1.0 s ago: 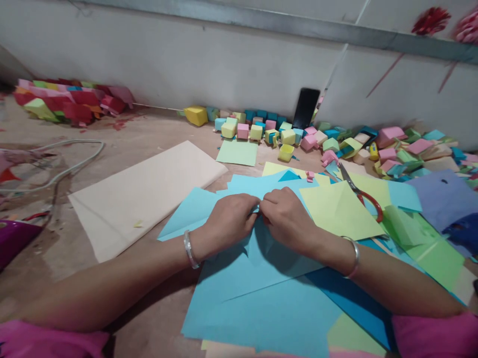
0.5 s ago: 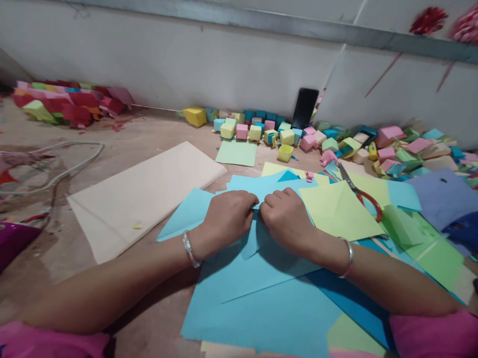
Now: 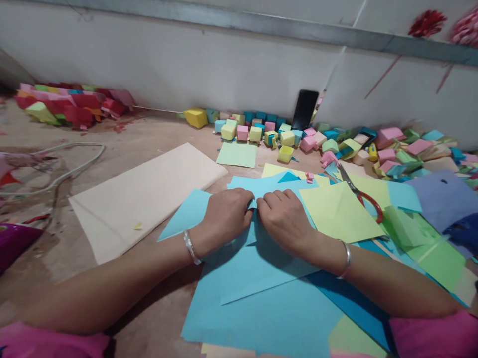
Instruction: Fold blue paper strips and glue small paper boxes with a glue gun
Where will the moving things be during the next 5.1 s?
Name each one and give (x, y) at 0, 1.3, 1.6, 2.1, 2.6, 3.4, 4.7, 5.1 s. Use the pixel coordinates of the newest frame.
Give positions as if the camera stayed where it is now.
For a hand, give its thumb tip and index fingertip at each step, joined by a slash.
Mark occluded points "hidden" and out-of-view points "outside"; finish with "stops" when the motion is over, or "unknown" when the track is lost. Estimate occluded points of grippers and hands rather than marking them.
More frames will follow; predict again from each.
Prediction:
small blue folded paper box: (253, 224) (251, 234) (251, 236) (260, 179) (251, 183) (250, 184) (251, 187) (255, 192)
left hand: (246, 209)/(250, 207) (264, 194)/(272, 210) (263, 195)/(270, 216) (266, 210)/(267, 197) unknown
right hand: (267, 206)/(265, 214) (270, 207)/(266, 209) (272, 211)/(271, 214) (271, 192)/(265, 190) (264, 194)/(267, 193) (260, 202)/(269, 206) (265, 197)/(267, 200) (261, 197)/(259, 202)

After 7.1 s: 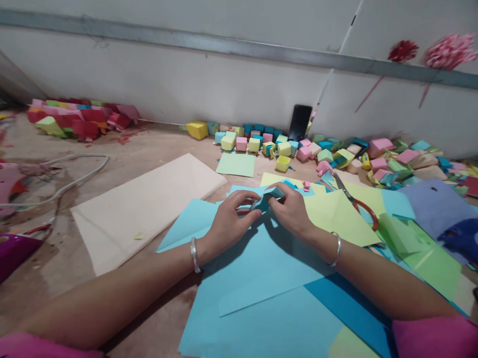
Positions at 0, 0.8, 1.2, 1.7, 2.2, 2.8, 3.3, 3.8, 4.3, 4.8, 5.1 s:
small blue folded paper box: (267, 199) (265, 198) (263, 200) (264, 207) (267, 210) (264, 209) (257, 215) (247, 200) (248, 202) (252, 213) (263, 242)
left hand: (260, 212)/(260, 201) (261, 212)/(262, 204) (257, 209)/(259, 198) (259, 203)/(261, 199) (260, 207)/(259, 202) (259, 203)/(259, 204) (247, 217)/(255, 214) (245, 201)/(247, 201) (249, 200)/(254, 199) (248, 214)/(248, 216) (258, 248)/(254, 249)
right hand: (271, 197)/(266, 195) (270, 202)/(264, 203) (267, 201)/(261, 197) (265, 202)/(257, 200) (271, 204)/(260, 203) (267, 201)/(264, 198) (262, 211)/(251, 212) (269, 195)/(264, 195) (263, 202)/(259, 203) (258, 214)/(258, 215) (273, 244)/(265, 242)

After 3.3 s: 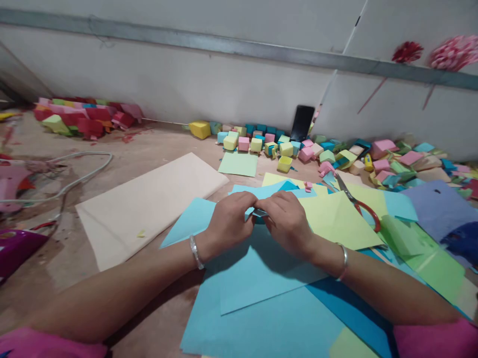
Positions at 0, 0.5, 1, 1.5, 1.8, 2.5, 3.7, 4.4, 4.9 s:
small blue folded paper box: (259, 214) (250, 199) (251, 201) (255, 212) (265, 241) (265, 248) (265, 261) (267, 257) (267, 253)
left hand: (249, 216)/(257, 213) (248, 201)/(250, 200) (251, 199)/(257, 198) (250, 213)/(250, 215) (260, 247)/(256, 248) (253, 248)/(260, 246) (264, 258)/(264, 255) (267, 250)/(266, 251) (258, 252)/(263, 247)
right hand: (264, 210)/(254, 211) (272, 194)/(267, 194) (266, 201)/(262, 202) (261, 213)/(261, 214) (275, 243)/(267, 241) (275, 248)/(269, 246) (278, 251)/(265, 251) (278, 245)/(271, 242) (279, 245)/(272, 242)

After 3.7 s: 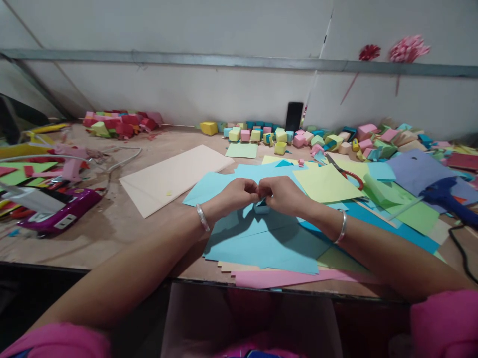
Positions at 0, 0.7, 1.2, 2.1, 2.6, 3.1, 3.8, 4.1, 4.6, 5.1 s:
small blue folded paper box: (261, 205) (263, 202) (263, 200) (262, 203) (263, 204) (264, 202) (263, 192) (261, 189) stops
left hand: (260, 200)/(261, 200) (262, 192)/(262, 195) (256, 199)/(259, 195) (255, 199)/(258, 198) (252, 201)/(262, 198) (255, 202)/(264, 192) (259, 192)/(264, 186) (256, 196)/(263, 180) (254, 190)/(262, 191) (259, 172)/(268, 180)
right hand: (272, 199)/(261, 199) (272, 196)/(267, 194) (272, 195)/(267, 193) (275, 195)/(262, 199) (266, 196)/(267, 198) (272, 197)/(267, 198) (271, 193)/(268, 192) (268, 187)/(262, 188) (265, 187)/(261, 189) (270, 186)/(270, 193)

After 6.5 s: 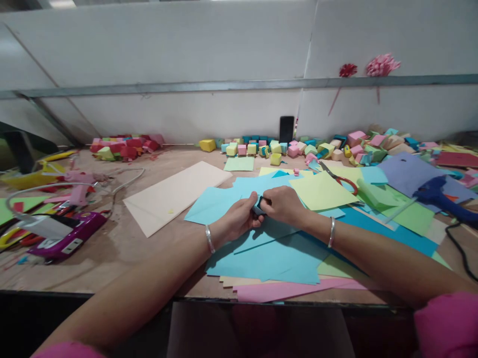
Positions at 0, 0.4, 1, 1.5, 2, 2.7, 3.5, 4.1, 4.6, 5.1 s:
small blue folded paper box: (258, 208) (261, 207) (251, 196) (250, 198) (251, 200) (252, 194) (271, 157) (259, 163) (262, 159) (262, 159)
left hand: (257, 192)/(263, 207) (261, 193)/(264, 208) (241, 184)/(259, 196) (241, 183)/(256, 199) (242, 180)/(252, 199) (242, 182)/(255, 206) (279, 236)/(277, 239) (278, 241)/(271, 242) (276, 235)/(274, 239) (276, 230)/(278, 206)
right hand: (264, 200)/(267, 206) (267, 200)/(267, 206) (268, 195)/(255, 193) (263, 201)/(255, 202) (257, 198)/(256, 203) (261, 196)/(258, 200) (276, 156)/(271, 155) (259, 162)/(262, 158) (277, 181)/(273, 182) (321, 218)/(314, 190)

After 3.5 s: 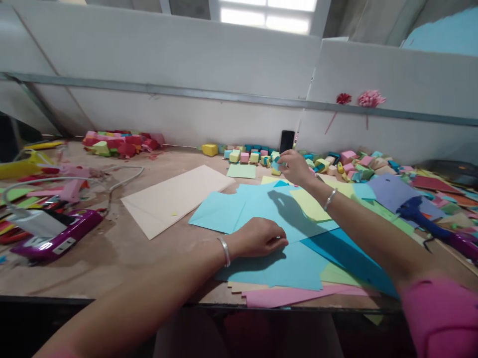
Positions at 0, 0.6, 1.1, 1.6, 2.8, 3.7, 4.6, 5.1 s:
small blue folded paper box: (276, 167) (262, 171) (265, 168) stops
yellow-green square paper sheet: (314, 204) (314, 204) (314, 204) (321, 200) (344, 159) (236, 206) (227, 206) (227, 206)
left hand: (285, 242)/(282, 246) (283, 247)/(276, 248) (282, 241)/(279, 245) (281, 237)/(281, 214) (273, 220)/(275, 216) (283, 239)/(288, 242) (283, 237)/(283, 244) (283, 238)/(284, 245)
right hand: (281, 167)/(276, 166) (261, 171)/(264, 167) (280, 190)/(277, 190) (321, 227)/(314, 201) (354, 165)/(352, 159) (256, 184)/(262, 192) (343, 174)/(348, 171) (351, 171)/(356, 168)

